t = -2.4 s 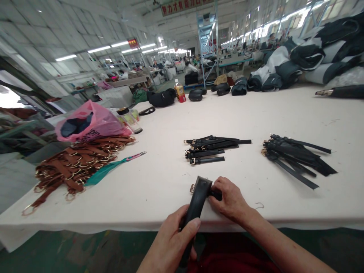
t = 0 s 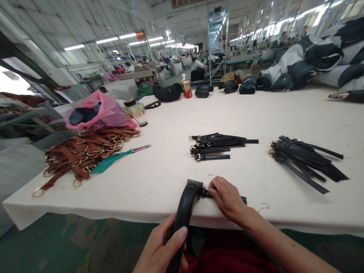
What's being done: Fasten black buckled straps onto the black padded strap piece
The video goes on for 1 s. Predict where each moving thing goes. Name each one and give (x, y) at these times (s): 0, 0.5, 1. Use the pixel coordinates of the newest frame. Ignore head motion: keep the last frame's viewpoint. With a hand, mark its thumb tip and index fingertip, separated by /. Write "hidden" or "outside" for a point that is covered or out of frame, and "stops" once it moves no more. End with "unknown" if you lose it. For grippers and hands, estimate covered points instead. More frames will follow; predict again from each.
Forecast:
left hand: (189, 225)/(190, 222) (189, 216)/(190, 218) (190, 230)/(190, 221)
right hand: (211, 189)/(211, 193) (213, 197)/(208, 194) (212, 198)/(208, 194)

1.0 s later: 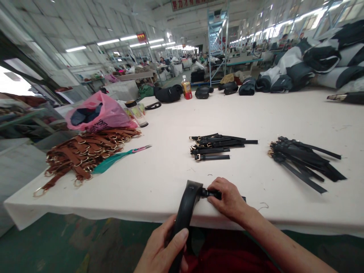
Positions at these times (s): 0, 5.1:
black buckled strap: (215, 195) (321, 152)
black buckled strap: (213, 157) (216, 197)
right hand: (212, 198)/(208, 194) (210, 193)/(201, 181)

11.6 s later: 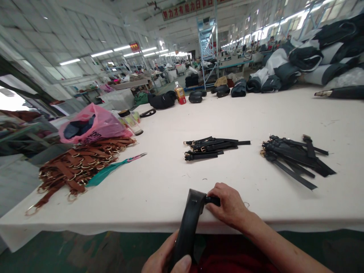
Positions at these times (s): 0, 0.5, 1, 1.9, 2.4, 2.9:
black padded strap piece: hidden hidden (198, 212) (182, 214) (174, 216) (173, 221)
right hand: (212, 205)/(209, 201) (213, 205)/(210, 184) (212, 206)/(209, 185) (213, 205)/(210, 194) (213, 205)/(211, 198) (210, 203)/(210, 200)

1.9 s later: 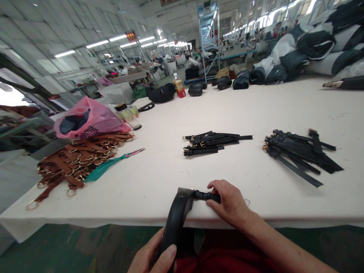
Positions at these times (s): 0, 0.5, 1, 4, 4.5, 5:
black padded strap piece: (179, 212) (171, 213) (170, 219) hidden hidden (178, 212)
black buckled strap: (215, 198) (214, 197) (212, 197) (217, 187) (209, 188) (211, 190)
right hand: (212, 201)/(209, 191) (212, 201)/(210, 194) (209, 199)/(209, 197) (235, 191)/(222, 187) (202, 190)/(201, 187) (213, 192)/(208, 190)

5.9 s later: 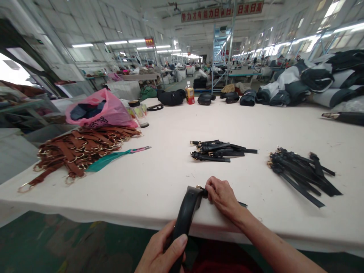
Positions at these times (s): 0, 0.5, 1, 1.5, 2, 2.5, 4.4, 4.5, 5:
black padded strap piece: hidden hidden (191, 206) (194, 200) (193, 201) (193, 209) (209, 208) (209, 206) (204, 196)
right hand: (207, 186)/(207, 191) (215, 196)/(209, 185) (218, 199)/(212, 185) (218, 199)/(213, 185) (221, 201)/(216, 187) (220, 201)/(216, 186) (219, 200)/(218, 183) (220, 201)/(218, 183) (220, 201)/(219, 180)

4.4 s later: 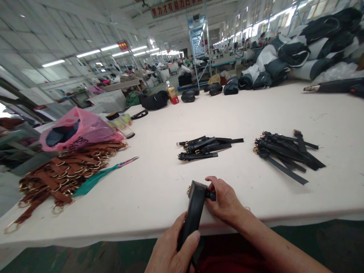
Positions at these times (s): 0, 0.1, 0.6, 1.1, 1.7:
black padded strap piece: (194, 211) (194, 209) (187, 200) (193, 213) (175, 211)
left hand: (199, 229)/(197, 216) (200, 225)/(199, 215) (194, 207)/(195, 203) (200, 233)/(199, 220) (180, 221)/(182, 216)

